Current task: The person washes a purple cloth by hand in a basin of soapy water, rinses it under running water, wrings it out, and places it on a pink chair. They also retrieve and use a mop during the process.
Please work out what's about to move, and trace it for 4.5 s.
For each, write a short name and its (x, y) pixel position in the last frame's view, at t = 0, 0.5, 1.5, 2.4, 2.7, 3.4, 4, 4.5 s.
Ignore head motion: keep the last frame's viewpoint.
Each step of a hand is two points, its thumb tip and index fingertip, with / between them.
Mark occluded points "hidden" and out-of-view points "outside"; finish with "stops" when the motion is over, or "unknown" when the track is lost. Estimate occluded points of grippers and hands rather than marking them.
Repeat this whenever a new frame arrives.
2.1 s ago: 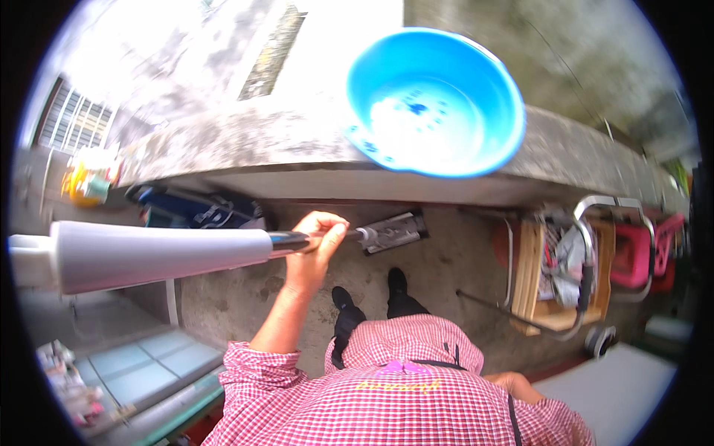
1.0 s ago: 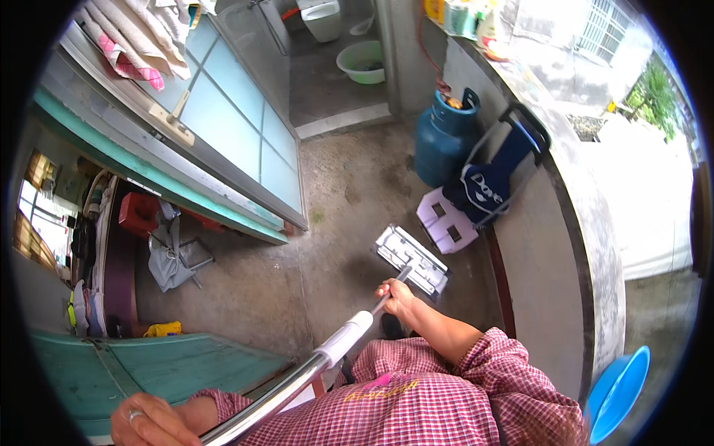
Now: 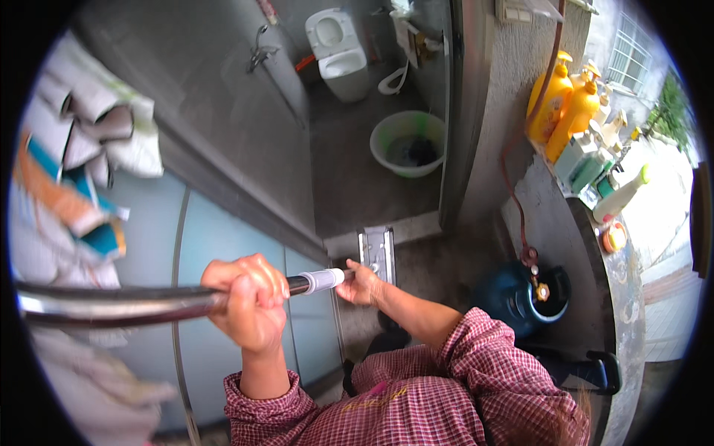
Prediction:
flat mop with metal pole: (326, 279) (310, 118) (314, 84) (311, 147) (312, 148) (308, 147) (310, 115) (300, 121)
purple cloth: (422, 151) (422, 151) (422, 151) (427, 164) (424, 171) (394, 166) (401, 167) (401, 167)
left hand: (242, 273)/(243, 279) (293, 53)/(286, 68) (296, 49)/(294, 55) (266, 120)/(269, 121) (268, 122)/(268, 126) (276, 130)/(276, 137) (301, 98)/(300, 100) (289, 102)/(285, 109)
right hand: (348, 259)/(338, 272) (404, 170)/(402, 174) (426, 151)/(426, 154) (425, 168)/(426, 168) (409, 178)/(415, 178) (393, 155)/(395, 153) (410, 164)/(411, 168) (406, 158)/(408, 163)

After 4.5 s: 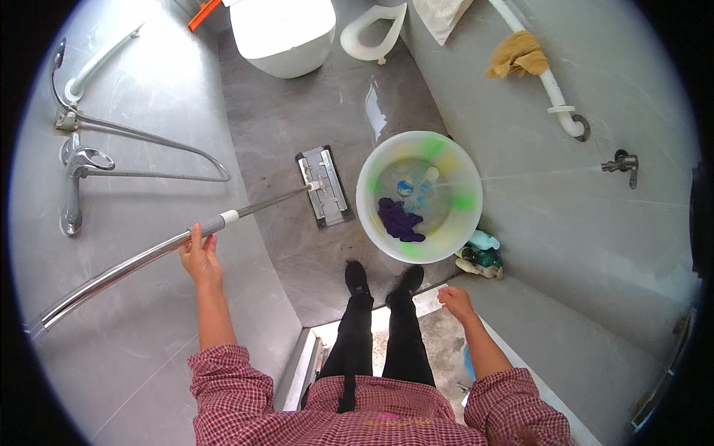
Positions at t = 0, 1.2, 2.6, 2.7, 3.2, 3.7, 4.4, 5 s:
flat mop with metal pole: (229, 217) (296, 191) stops
purple cloth: (399, 221) (399, 221) (399, 221) (399, 221) (406, 200) (400, 188) (391, 184) (410, 203)
left hand: (197, 224)/(192, 229) (280, 318)/(277, 315) (389, 229)/(386, 219) (393, 228)/(393, 216) (393, 196)/(384, 187) (390, 172)/(400, 180) (385, 169)/(397, 179) (406, 195)/(404, 189)
right hand: (439, 293)/(437, 293) (526, 268)/(533, 254) (469, 210)/(464, 211) (434, 226)/(432, 227) (425, 198)/(431, 197) (381, 194)/(385, 197) (380, 194)/(387, 196) (416, 197)/(418, 190)

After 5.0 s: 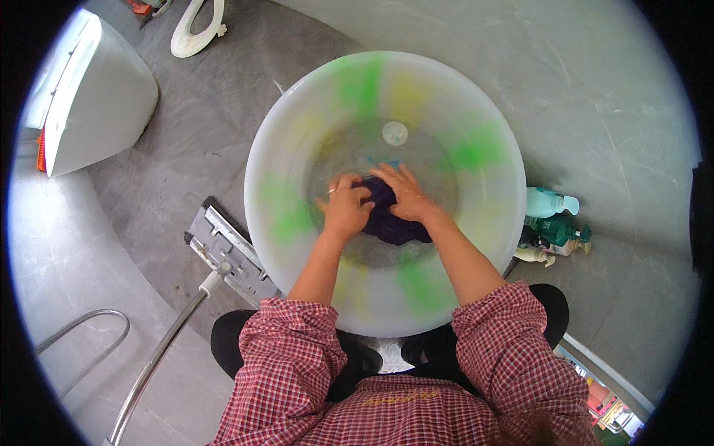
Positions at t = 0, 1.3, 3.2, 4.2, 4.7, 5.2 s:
purple cloth: (385, 212) (385, 184) (424, 98) (405, 215) (405, 194) (418, 212)
left hand: (369, 201)/(360, 192) (345, 231)/(344, 219) (378, 207)/(373, 209) (373, 236)/(437, 203) (401, 239)/(380, 178) (365, 216)/(444, 195)
right hand: (390, 192)/(387, 179) (401, 249)/(402, 241) unknown

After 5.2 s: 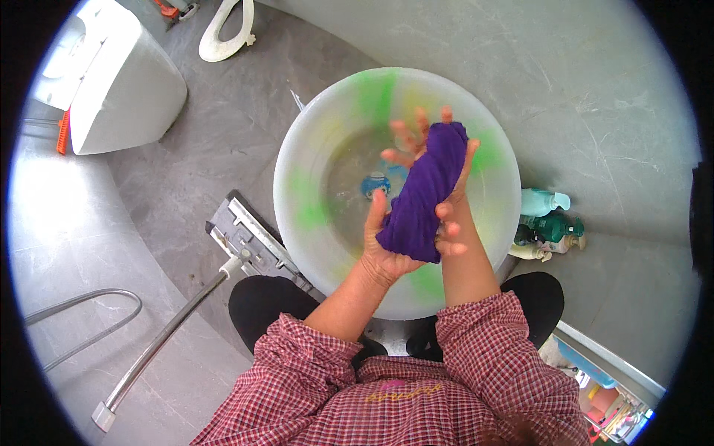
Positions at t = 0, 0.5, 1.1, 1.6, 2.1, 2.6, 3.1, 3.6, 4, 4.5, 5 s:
purple cloth: (424, 193) (411, 184) (402, 149) (409, 218) (399, 235) (391, 249) (314, 307) (226, 315) (208, 339) (318, 393) (578, 429)
white basin with green and yellow patches: (397, 193) (397, 193) (397, 193) (397, 193) (397, 193) (397, 193) (393, 199) (337, 140) (291, 86) stops
left hand: (382, 189)/(444, 178) (424, 211)/(398, 193) (366, 122)/(357, 122) (452, 282)/(454, 268) (436, 268)/(441, 264) (414, 283)/(401, 261) (320, 303)/(323, 302) (244, 345)/(231, 329) (227, 364)/(222, 354) (301, 388)/(316, 375) outside/(533, 445)
right hand: (479, 140)/(444, 111) (391, 151)/(394, 141) (468, 126)/(451, 136) (358, 178)/(378, 192) (340, 218)/(353, 224) (393, 182)/(391, 206) (468, 278)/(482, 272) (368, 244)/(374, 240) (266, 206)/(280, 194) outside/(302, 422) outside

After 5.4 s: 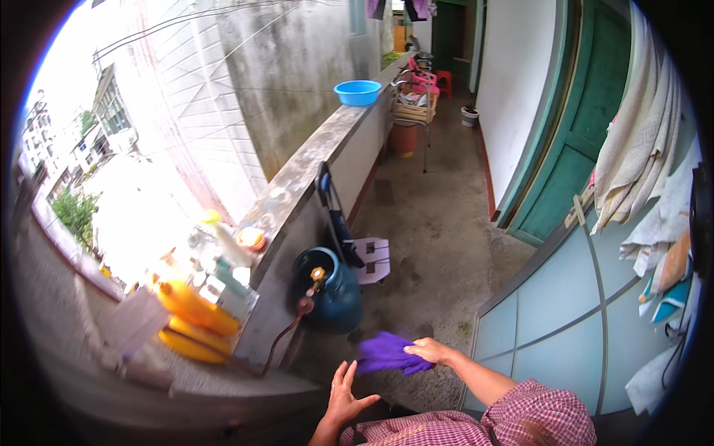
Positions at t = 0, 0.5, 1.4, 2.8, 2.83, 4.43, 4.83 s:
purple cloth: (392, 353) (443, 261) (471, 124) (462, 76) (462, 76) (425, 76) hidden
left hand: (378, 397)/(354, 365) (443, 259)/(440, 257) (457, 131)/(453, 121) (463, 77)/(466, 82) (463, 77)/(465, 81) (450, 87)/(451, 89) (461, 93)/(462, 95)
right hand: (404, 349)/(406, 354) (459, 249)/(453, 249) (469, 119)/(467, 122) (463, 71)/(464, 70) (463, 72)/(463, 71) (426, 75)/(427, 75) (440, 88)/(441, 88)

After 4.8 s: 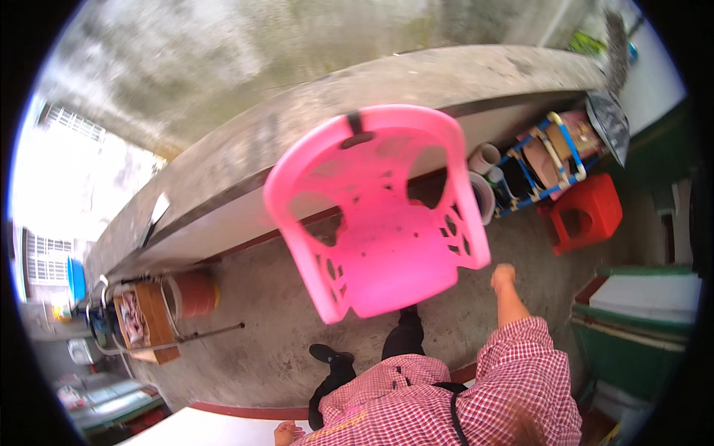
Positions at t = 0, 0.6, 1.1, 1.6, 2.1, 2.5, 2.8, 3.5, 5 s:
left hand: (291, 421)/(291, 419) (263, 429)/(266, 428) (213, 423)/(217, 423) (192, 423)/(195, 424) (140, 390)/(143, 390) (146, 395)/(149, 396) (120, 382)/(122, 383) (92, 375)/(90, 374) (85, 369)/(86, 371)
right hand: (493, 272)/(491, 276) (308, 318)/(312, 319) (147, 379)/(151, 377) (121, 365)/(123, 361) (111, 332)/(112, 331) (100, 341)/(102, 339) (101, 338)/(102, 336) (92, 340)/(93, 339) (94, 352)/(97, 353)

